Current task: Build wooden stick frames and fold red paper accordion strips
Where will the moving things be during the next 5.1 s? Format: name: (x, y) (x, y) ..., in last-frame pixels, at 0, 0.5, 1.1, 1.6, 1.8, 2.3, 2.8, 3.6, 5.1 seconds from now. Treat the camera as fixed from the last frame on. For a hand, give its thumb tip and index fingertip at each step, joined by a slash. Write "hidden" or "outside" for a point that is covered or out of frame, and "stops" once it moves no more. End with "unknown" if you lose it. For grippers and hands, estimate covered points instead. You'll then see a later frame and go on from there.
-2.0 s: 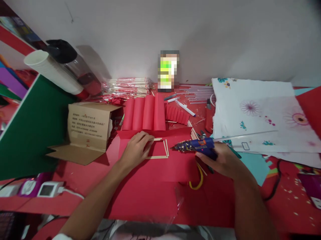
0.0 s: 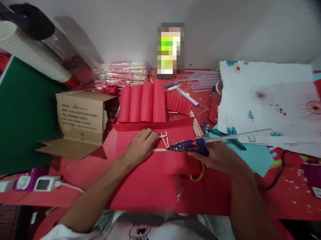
blue hot glue gun: (194, 146) (196, 146) (195, 147) (196, 143) (195, 142) (195, 139) (195, 141) (197, 144) (234, 127)
long wooden stick: (160, 137) (160, 137) (160, 136) (160, 136) (159, 136) (158, 136) (169, 134) (180, 132) (152, 133)
left hand: (154, 139)/(158, 138) (154, 139)/(158, 138) (155, 140)/(158, 138) (154, 139)/(158, 138) (155, 138)/(157, 139) (157, 139)/(158, 141) (170, 135)/(166, 140) (184, 132)/(178, 139) (154, 135)/(156, 140)
right hand: (188, 151)/(197, 153) (190, 150)/(199, 154) (188, 152)/(197, 154) (190, 150)/(194, 152) (189, 149)/(193, 149) (189, 146)/(196, 150) (191, 147)/(200, 150) (193, 150)/(195, 145) (227, 134)/(230, 135)

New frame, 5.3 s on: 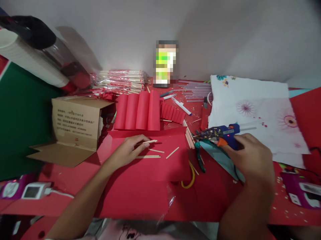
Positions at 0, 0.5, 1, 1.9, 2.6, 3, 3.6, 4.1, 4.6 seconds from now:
blue hot glue gun: (223, 133) (212, 132) stops
long wooden stick: (148, 142) (148, 140) (146, 136) (151, 140) (152, 139) (153, 139) (154, 140) (146, 139) (146, 139)
long wooden stick: (148, 157) (148, 157) (148, 157) (148, 157) (148, 157) (148, 157) (148, 157) (157, 156) (157, 157)
short wooden stick: (157, 151) (157, 151) (157, 151) (161, 146) (159, 144) (159, 144) (159, 147) stops
left hand: (149, 144)/(152, 145) (145, 143)/(153, 138) (140, 141)/(145, 137) (145, 144)/(150, 140) (147, 143)/(150, 140) (147, 143)/(151, 140) (147, 144)/(153, 138) (155, 161)/(153, 155) (154, 157)/(153, 157)
right hand: (221, 140)/(228, 144) (224, 143)/(225, 137) (155, 152)/(158, 150) (161, 147)/(162, 148) stops

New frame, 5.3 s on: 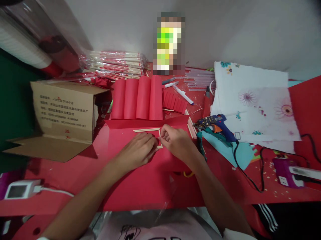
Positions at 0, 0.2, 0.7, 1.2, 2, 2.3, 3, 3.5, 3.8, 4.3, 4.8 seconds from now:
long wooden stick: (146, 129) (146, 129) (154, 129) (155, 129) (155, 130) (147, 130) stops
long wooden stick: (159, 147) (159, 147) (152, 148) (152, 148) (152, 148) (159, 147) stops
left hand: (157, 147)/(155, 148) (156, 147)/(155, 149) (152, 139)/(154, 136) (148, 133)/(153, 130) (149, 135)/(153, 130) (158, 150)/(156, 144) (159, 147)/(156, 146) stops
right hand: (162, 138)/(162, 138) (161, 138)/(163, 138) (162, 138)/(163, 138) (162, 138)/(164, 138) (161, 140)/(166, 140) (169, 142)/(165, 142) (167, 132)/(158, 130) (162, 133)/(157, 130) (162, 138)/(157, 130) stops

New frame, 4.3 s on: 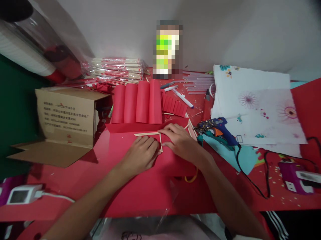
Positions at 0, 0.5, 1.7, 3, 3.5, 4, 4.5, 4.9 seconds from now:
long wooden stick: (160, 151) (160, 151) (161, 159) stops
short wooden stick: hidden hidden (189, 146) (187, 135) (171, 145) (169, 143) (171, 139) (183, 137)
left hand: (161, 150)/(156, 150) (161, 152)/(156, 151) (189, 146)/(187, 146) (172, 169)/(173, 167) (167, 182)/(172, 181) (139, 169)/(140, 167) (127, 155)/(130, 148) (152, 156)/(151, 149)
right hand: (162, 143)/(157, 134) (163, 143)/(157, 132) (215, 134)/(196, 130) (186, 140)/(185, 145) (170, 147)/(167, 151) (173, 145)/(169, 150) (176, 141)/(171, 144) (175, 140)/(172, 142)

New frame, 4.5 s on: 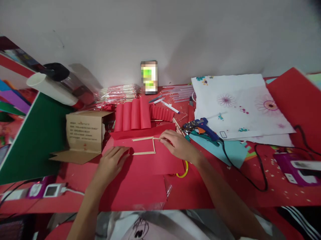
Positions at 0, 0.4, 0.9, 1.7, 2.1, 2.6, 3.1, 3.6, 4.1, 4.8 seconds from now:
short wooden stick: (157, 139) (167, 136) (156, 143) (156, 142) (155, 142) (156, 142) (170, 135) (176, 137) (172, 138) (173, 136)
left hand: (126, 154)/(129, 150) (146, 155)/(146, 150) (150, 153)/(149, 152) (150, 154)/(149, 152) (149, 153)/(149, 151) (137, 144)/(140, 140) (141, 142)/(144, 139) (141, 140)/(144, 139) (137, 142)/(144, 140) (140, 143)/(142, 145)
right hand: (161, 140)/(159, 143) (160, 139)/(159, 141) (161, 148)/(149, 150) (160, 147)/(149, 149) (156, 149)/(152, 150) (158, 148)/(153, 149) (172, 143)/(164, 141) (170, 139)/(165, 140) (168, 139)/(162, 142) (170, 137)/(164, 140)

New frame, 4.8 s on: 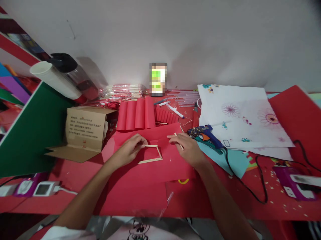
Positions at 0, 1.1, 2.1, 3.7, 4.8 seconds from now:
flat red paper sheet: (152, 156) (159, 154) (161, 155) (234, 117) (238, 118)
long wooden stick: (149, 145) (153, 154) (158, 150) (154, 144) (153, 141)
long wooden stick: (150, 161) (159, 158) hidden (154, 151) (154, 146)
short wooden stick: (160, 153) (160, 154) (153, 147) hidden (136, 164)
short wooden stick: (179, 141) (180, 140) (184, 139) (279, 121) (177, 147)
left hand: (144, 144)/(146, 147) (152, 159)/(153, 161) (156, 154)/(155, 151) (148, 153)/(146, 149) (148, 147)/(147, 144)
right hand: (176, 141)/(169, 144) (178, 142)/(170, 143) (180, 140)/(173, 143) (258, 119)/(260, 119) (170, 150)/(173, 150)

